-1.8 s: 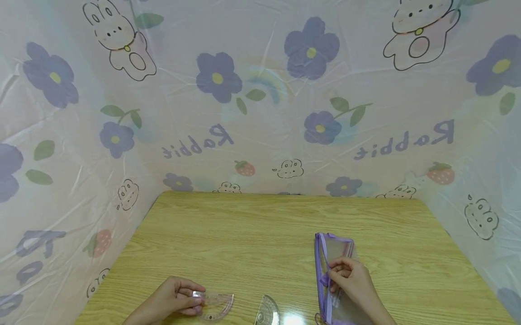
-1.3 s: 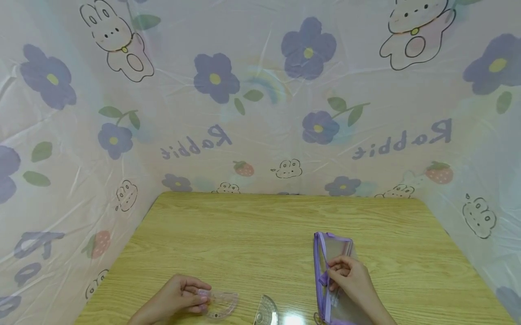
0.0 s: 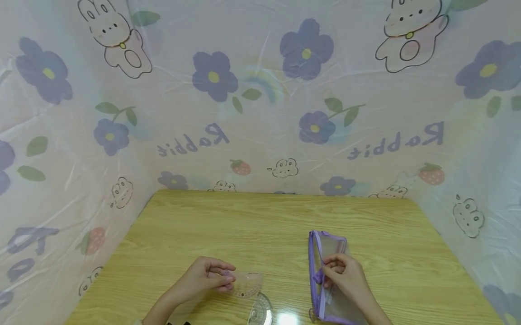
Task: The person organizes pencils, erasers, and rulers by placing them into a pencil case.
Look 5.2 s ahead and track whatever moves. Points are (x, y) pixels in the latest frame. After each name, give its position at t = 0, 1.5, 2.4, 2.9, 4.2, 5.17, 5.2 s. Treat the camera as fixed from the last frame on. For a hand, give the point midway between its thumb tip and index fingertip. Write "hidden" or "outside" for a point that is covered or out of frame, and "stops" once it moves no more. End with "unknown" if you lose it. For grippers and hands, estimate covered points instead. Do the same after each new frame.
pink transparent protractor: (244, 284) (262, 268) (277, 264) (282, 263) (294, 261) (307, 259) (307, 259)
left hand: (233, 277) (253, 262) (268, 257) (274, 255) (288, 255) (301, 251) (301, 251)

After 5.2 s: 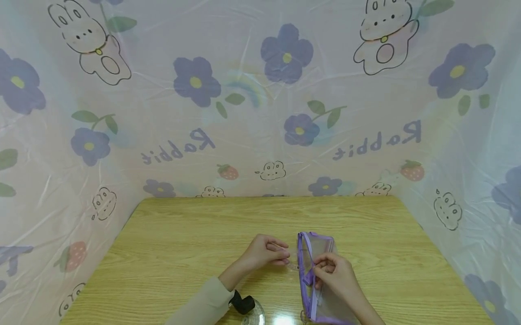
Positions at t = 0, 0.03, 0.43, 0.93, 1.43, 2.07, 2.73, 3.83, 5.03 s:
pink transparent protractor: (296, 261) (296, 261) (300, 261) (304, 259) (308, 258) (310, 259) hidden hidden hidden
left hand: (290, 253) (291, 253) (295, 253) (298, 252) (302, 251) (304, 253) (306, 252) (308, 254) (298, 247)

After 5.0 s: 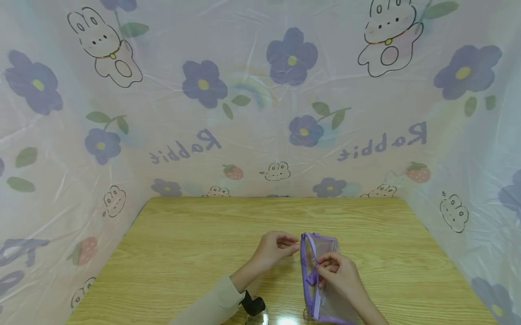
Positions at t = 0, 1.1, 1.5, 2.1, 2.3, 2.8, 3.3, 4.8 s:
left hand: (301, 247) (279, 258) (268, 267) (253, 286) (253, 292) (251, 308) (249, 318) (250, 318)

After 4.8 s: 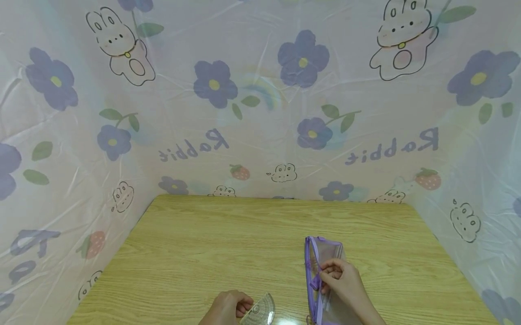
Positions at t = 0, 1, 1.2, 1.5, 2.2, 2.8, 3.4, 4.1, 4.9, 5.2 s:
clear grey protractor: (260, 312) (260, 311) (261, 311) (263, 311) (269, 307) (271, 305) (273, 293) (284, 277) (294, 269) (298, 266)
left hand: (253, 319) (257, 320) (258, 320) (259, 320) (261, 311) (261, 302) (263, 291) (273, 276) (285, 266) (289, 263)

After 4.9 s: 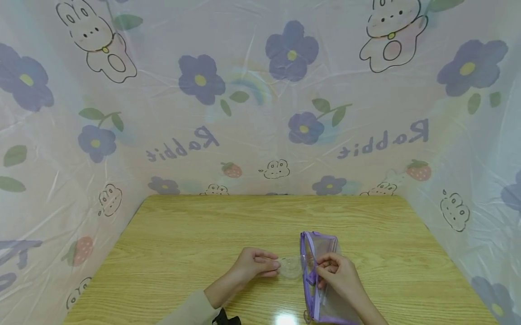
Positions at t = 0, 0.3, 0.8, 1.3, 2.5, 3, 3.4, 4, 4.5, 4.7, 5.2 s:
clear grey protractor: (288, 267) (292, 264) (298, 263) (303, 260) (308, 256) (311, 255) hidden hidden hidden hidden hidden
left hand: (279, 264) (283, 261) (289, 259) (295, 255) (301, 248) (304, 246) (305, 245) (308, 246) (307, 245) (304, 242) (297, 237)

